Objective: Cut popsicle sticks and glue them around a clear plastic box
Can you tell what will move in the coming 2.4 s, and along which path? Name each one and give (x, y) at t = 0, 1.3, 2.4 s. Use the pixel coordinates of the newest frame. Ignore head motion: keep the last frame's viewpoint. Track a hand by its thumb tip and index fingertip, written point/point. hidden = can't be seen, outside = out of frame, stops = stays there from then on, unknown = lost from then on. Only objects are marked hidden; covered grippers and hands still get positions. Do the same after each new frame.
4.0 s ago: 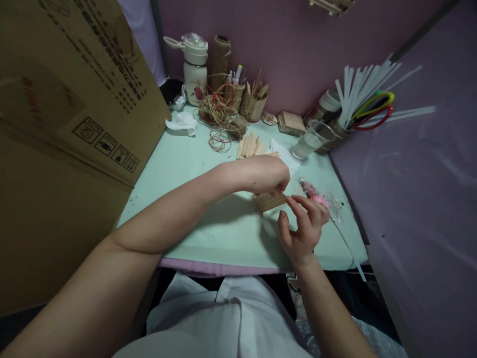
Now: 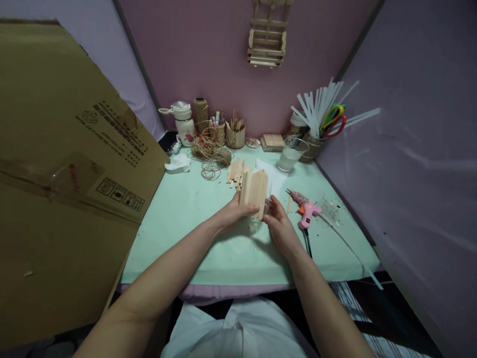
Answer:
clear plastic box with popsicle sticks: (254, 196) (258, 211) (260, 213)
left hand: (262, 207)/(256, 191) (257, 234)/(253, 183) (257, 234)/(256, 186)
right hand: (264, 212)/(270, 193) (257, 230)/(274, 191) (260, 226)/(282, 191)

